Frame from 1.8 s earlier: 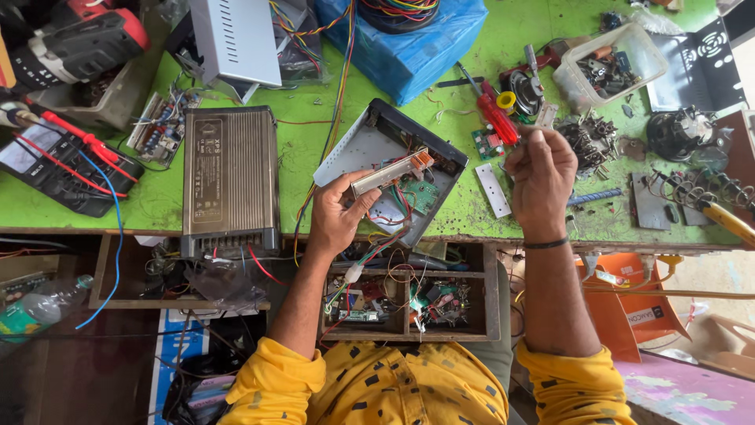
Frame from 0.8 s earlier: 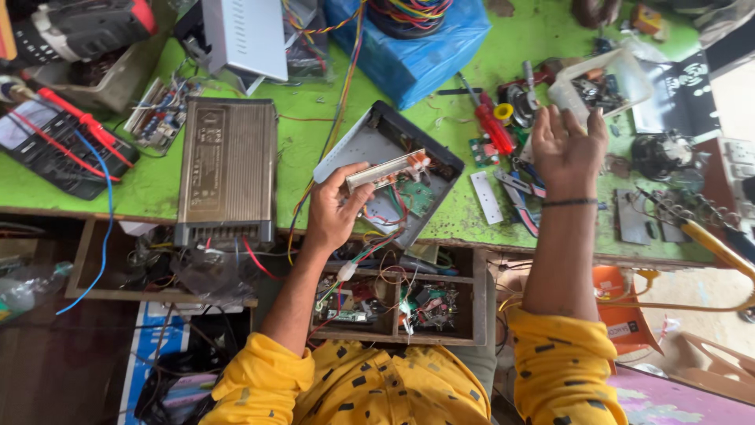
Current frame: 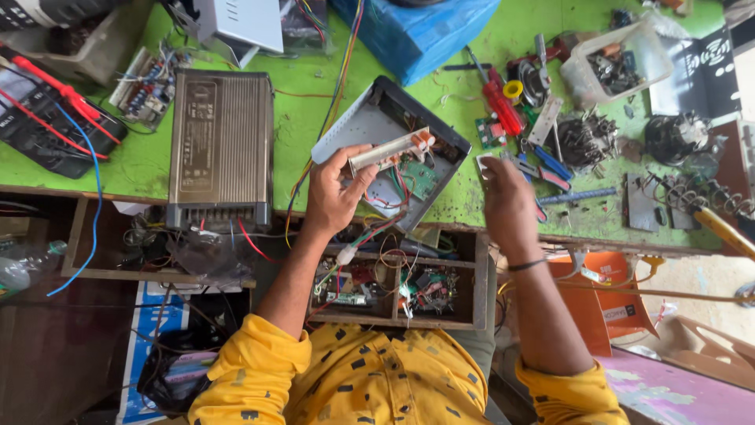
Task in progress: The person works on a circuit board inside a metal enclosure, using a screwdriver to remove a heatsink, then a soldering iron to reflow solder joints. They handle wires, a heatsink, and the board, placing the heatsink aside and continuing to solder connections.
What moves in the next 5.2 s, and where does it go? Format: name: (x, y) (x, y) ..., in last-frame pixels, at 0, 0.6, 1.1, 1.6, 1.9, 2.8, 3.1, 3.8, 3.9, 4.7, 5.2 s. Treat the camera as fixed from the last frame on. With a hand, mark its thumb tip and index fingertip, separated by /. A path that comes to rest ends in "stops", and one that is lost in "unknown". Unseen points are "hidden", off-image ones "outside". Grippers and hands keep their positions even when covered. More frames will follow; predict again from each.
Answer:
black multi-pin IC chip: hidden (432, 272) (415, 281) (409, 286) (411, 283) (406, 285) (404, 282) (399, 284) (399, 285) (405, 283) hidden
left hand: (374, 167)/(369, 150) (401, 264)/(399, 248) (395, 292)/(400, 284) (390, 287)/(397, 282) (391, 285)/(399, 279) (394, 283)/(392, 281) (400, 290)/(397, 273) (398, 293)/(397, 275) (399, 292)/(397, 276) (391, 283)/(394, 274) (377, 186)/(358, 157)
right hand: (495, 177)/(488, 157) (450, 275)/(447, 255) (425, 295)/(429, 275) (416, 293)/(420, 279) (420, 291)/(423, 277) (418, 285)/(417, 280) (419, 282)/(414, 278) (415, 285)/(408, 283) (416, 285)/(408, 282) (407, 291)/(407, 274) (424, 173)/(425, 165)

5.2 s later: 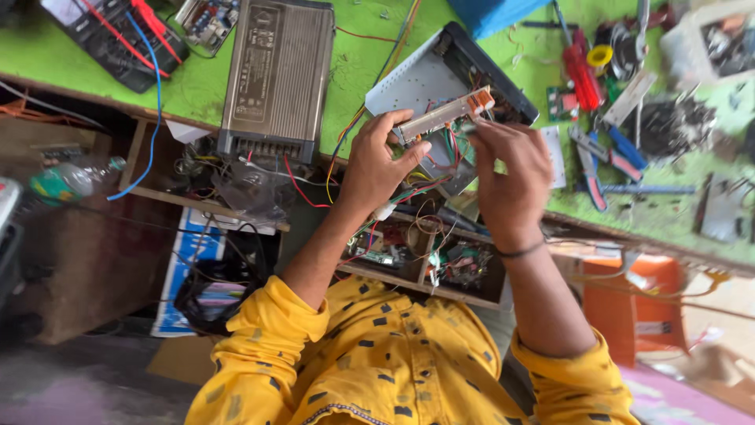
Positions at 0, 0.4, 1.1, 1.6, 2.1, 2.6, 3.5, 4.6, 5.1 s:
left hand: (425, 148)/(409, 114) (429, 141)/(425, 119) (418, 120)/(428, 110) (423, 118)/(431, 109) (422, 118)/(428, 104) (432, 136)/(429, 109) (430, 137)/(426, 111) stops
right hand: (479, 139)/(482, 129) (442, 139)/(430, 117) (435, 132)/(424, 112) (450, 131)/(447, 112) (449, 122)/(449, 115) (452, 132)/(453, 117) stops

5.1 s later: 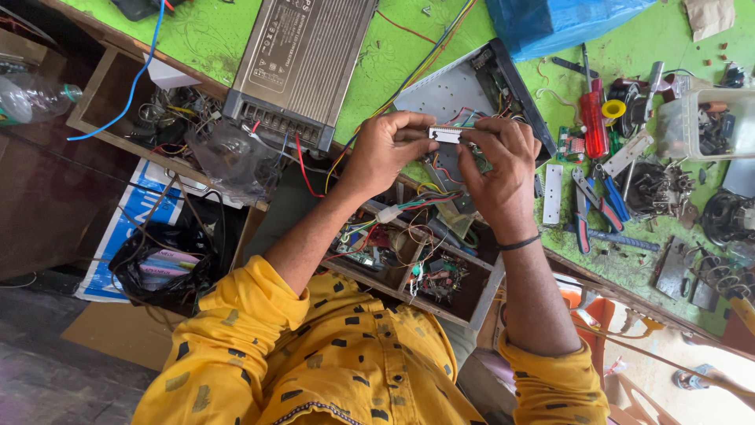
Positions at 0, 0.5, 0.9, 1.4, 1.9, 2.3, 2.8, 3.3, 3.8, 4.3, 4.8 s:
green circuit board with orange connectors: (459, 137) (459, 139) (458, 140) (457, 141) (457, 171) (461, 174) (455, 155) (434, 143) (436, 144) (439, 153) (440, 151)
small silver heatsink plate: (447, 135) (449, 137) (449, 138) (449, 140) (449, 145) (448, 148) (447, 153) (445, 143) (553, 189) (554, 197) (554, 197)
left hand: (435, 145)/(436, 124) (436, 146)/(437, 125) (436, 152)/(436, 124) (434, 152)/(437, 127) (424, 189)/(428, 172) (416, 202)/(423, 183) (419, 173)/(423, 149) (400, 131)/(404, 124) (385, 127)/(395, 115) (411, 161)/(421, 122) (406, 160)/(418, 128)
right hand: (460, 150)/(465, 135) (463, 153)/(466, 136) (464, 152)/(466, 138) (462, 157)/(466, 143) (448, 192)/(462, 192) (448, 202)/(460, 197) (446, 178)/(456, 163) (434, 162)/(445, 146) (507, 182)/(525, 178) (708, 333)/(716, 345) (725, 391)/(745, 387)

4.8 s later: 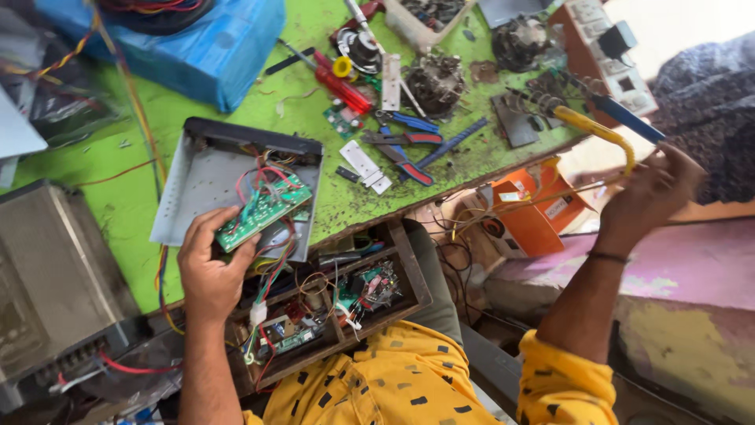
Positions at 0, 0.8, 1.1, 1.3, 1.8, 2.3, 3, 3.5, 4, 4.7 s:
yellow soldering iron: (578, 120) (681, 117) outside outside outside (664, 122) (624, 98) (586, 110) stops
blue soldering iron: (619, 114) (617, 115) (684, 149) (719, 225) (388, 226) (303, 269) (425, 280) (475, 236) (544, 107) (438, 109)
left hand: (256, 237)/(235, 210) (245, 234)/(216, 205) (260, 248)/(233, 231) (440, 281)/(455, 267) (356, 196)/(374, 220) (299, 294)/(328, 308) (458, 309)/(465, 319) (504, 251)/(516, 276) (296, 236)/(242, 204) (290, 240)/(257, 209)
right hand: (640, 161)/(647, 146) (642, 139)/(650, 123) (699, 168)/(705, 167) (714, 253)/(717, 259) (715, 298)/(711, 288) (689, 125)/(664, 123) (650, 97)/(639, 90) (525, 280)/(533, 263) (598, 126)/(583, 112) (450, 110)/(453, 100)

